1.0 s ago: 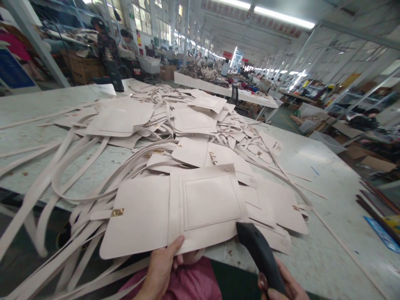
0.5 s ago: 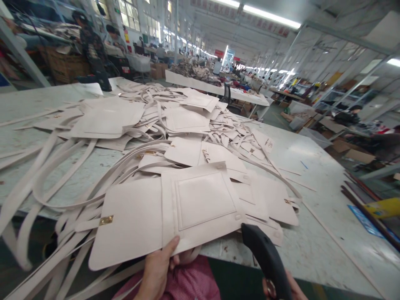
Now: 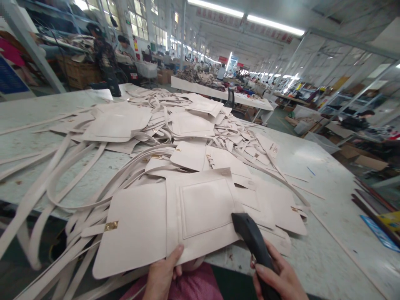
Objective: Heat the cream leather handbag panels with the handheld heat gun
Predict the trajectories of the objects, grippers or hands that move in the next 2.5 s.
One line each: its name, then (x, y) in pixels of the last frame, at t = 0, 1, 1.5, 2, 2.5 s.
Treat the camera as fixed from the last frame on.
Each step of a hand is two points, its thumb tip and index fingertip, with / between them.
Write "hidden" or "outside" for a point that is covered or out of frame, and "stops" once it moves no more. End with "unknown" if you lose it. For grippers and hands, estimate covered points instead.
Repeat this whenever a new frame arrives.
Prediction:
black handheld heat gun with hose: (256, 247) (235, 202) (251, 189) (243, 210) (238, 194)
cream leather handbag panel with gold clasp: (174, 218) hidden hidden (166, 233) (169, 221)
right hand: (257, 258)/(256, 235) (229, 199)/(232, 187) (245, 186)/(247, 176) (236, 206)/(238, 192) (235, 197)/(238, 187)

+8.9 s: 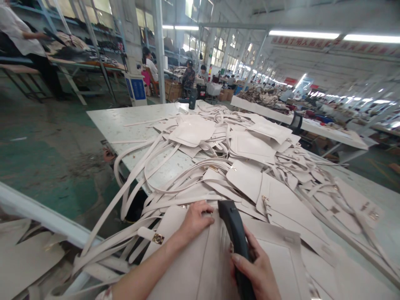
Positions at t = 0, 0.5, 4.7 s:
black handheld heat gun with hose: (238, 242) (239, 262) (306, 294)
cream leather handbag panel with gold clasp: (217, 262) (216, 265) (209, 137)
left hand: (211, 220)/(216, 217) (209, 223)/(217, 225) (267, 242)/(264, 251)
right hand: (236, 254)/(239, 226) (238, 290)/(242, 248) outside/(303, 271)

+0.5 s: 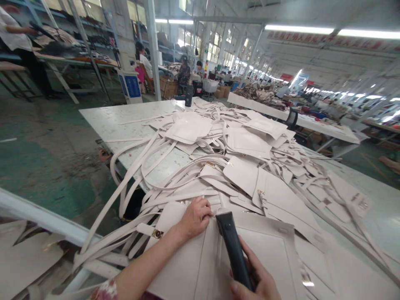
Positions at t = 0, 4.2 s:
black handheld heat gun with hose: (235, 252) (297, 278)
cream leather handbag panel with gold clasp: (214, 257) (205, 133)
left hand: (206, 217)/(214, 218) (262, 233)/(259, 242)
right hand: (234, 277)/(239, 239) (304, 294)/(295, 258)

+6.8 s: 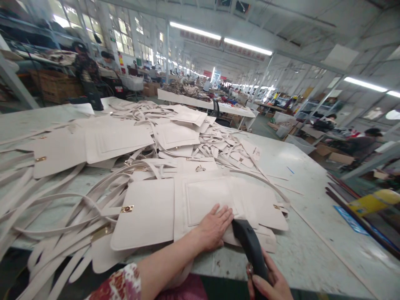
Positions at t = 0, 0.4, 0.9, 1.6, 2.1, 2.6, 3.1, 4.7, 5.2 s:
black handheld heat gun with hose: (252, 253) (253, 236) (256, 243) (241, 209) (257, 207) (200, 211) (194, 184) (194, 213) (219, 215)
cream leather handbag panel with gold clasp: (180, 209) (180, 210) (180, 209) (178, 217) (182, 215) (178, 216) (174, 214) (175, 224) (176, 223)
left hand: (226, 244)/(236, 218) (225, 246)/(233, 220) (225, 234)/(229, 225) (215, 258)/(217, 256) (219, 240)/(218, 223) (202, 243)/(206, 224) (187, 215)/(190, 199) (172, 200)/(179, 198) (178, 191)/(184, 186)
right hand: (256, 275)/(258, 249) (251, 237)/(251, 225) (252, 249)/(253, 232) (236, 202)/(237, 202) (251, 208)/(252, 201) (193, 214)/(195, 195) (185, 182)/(191, 170) (185, 212)/(193, 194) (212, 221)/(226, 204)

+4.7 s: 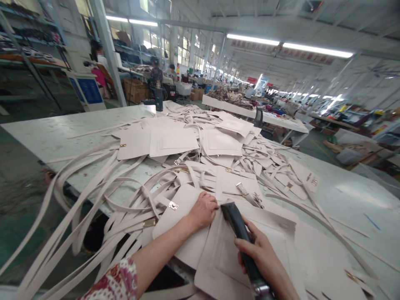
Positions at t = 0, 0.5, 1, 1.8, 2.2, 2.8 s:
black handheld heat gun with hose: (242, 240) (276, 258) (303, 271) (360, 299) outside outside
left hand: (214, 211)/(220, 212) (221, 205)/(228, 201) (222, 205)/(221, 187) (282, 228)/(293, 231) (272, 240)/(285, 243) (270, 243)/(285, 225)
right hand: (235, 237)/(239, 215) (272, 266)/(281, 243) unknown

